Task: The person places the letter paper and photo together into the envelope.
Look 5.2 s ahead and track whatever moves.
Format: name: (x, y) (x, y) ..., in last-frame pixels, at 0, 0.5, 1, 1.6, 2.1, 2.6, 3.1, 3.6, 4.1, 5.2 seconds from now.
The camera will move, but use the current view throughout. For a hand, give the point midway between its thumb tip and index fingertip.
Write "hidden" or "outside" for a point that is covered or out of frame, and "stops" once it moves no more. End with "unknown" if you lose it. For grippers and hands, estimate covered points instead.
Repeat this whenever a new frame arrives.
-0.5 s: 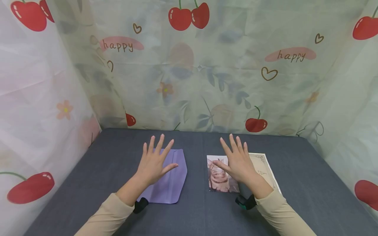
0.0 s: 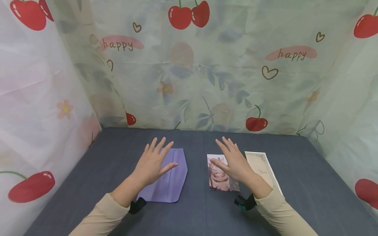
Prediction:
left hand: (175, 152) (174, 161) (174, 171) (174, 177) (175, 178) (174, 179) (172, 178) (171, 181) unknown
right hand: (213, 149) (200, 160) (188, 169) (179, 176) (177, 179) (178, 181) (179, 183) (179, 184) (180, 180) (200, 170)

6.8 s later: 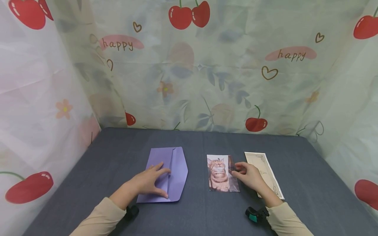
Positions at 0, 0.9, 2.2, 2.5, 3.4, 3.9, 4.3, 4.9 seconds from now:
cat photo: (222, 173) (222, 172) (221, 171) (221, 169) (221, 167) (220, 164) (218, 164) (214, 164)
right hand: (232, 167) (232, 170) (232, 166) (232, 164) (231, 162) (230, 160) (228, 159) (224, 159)

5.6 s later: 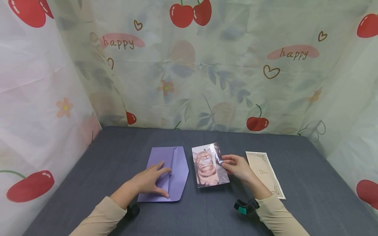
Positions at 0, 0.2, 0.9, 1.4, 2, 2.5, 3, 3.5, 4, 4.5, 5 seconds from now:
cat photo: (210, 165) (208, 165) (204, 166) (203, 167) (200, 168) (196, 169) (192, 170) (189, 170) (186, 170) (183, 171) (181, 171)
right hand: (221, 159) (219, 160) (216, 161) (214, 161) (211, 161) (207, 162) (204, 163) (200, 164) (197, 164) (196, 164) (194, 165)

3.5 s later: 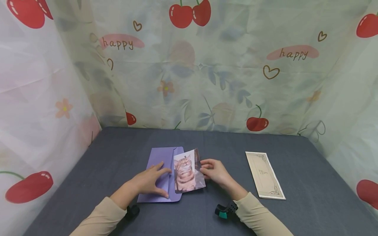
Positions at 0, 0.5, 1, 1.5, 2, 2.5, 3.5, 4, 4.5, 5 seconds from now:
cat photo: (189, 170) (185, 170) (183, 172) (181, 172) (179, 172) (178, 172) (177, 172) (176, 172) stops
right hand: (200, 165) (197, 165) (196, 165) (194, 165) (192, 166) (190, 166) (187, 167) (184, 168) (182, 169) (180, 169)

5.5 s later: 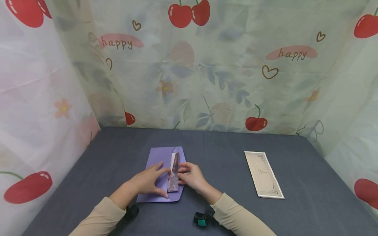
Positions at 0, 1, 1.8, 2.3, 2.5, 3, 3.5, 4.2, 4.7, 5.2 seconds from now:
right hand: (178, 168) (175, 169) (173, 170) (173, 170) (174, 169) (187, 167) (211, 160) (251, 156) (265, 159) (267, 164)

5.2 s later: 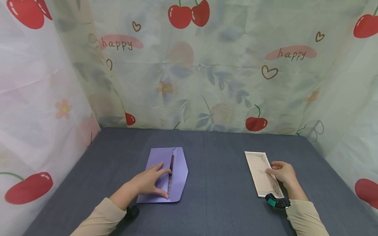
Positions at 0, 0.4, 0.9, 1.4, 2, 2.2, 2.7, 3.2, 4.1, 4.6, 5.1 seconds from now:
folded cream letter paper: (263, 174) (263, 174) (263, 173) (260, 172) (255, 167) (252, 165) (249, 163) (241, 162) (223, 164) (214, 165) (205, 167)
right hand: (267, 165) (267, 167) (267, 169) (267, 165) (261, 158) (259, 156) (257, 154) (249, 153) (230, 154) (222, 155) (213, 156)

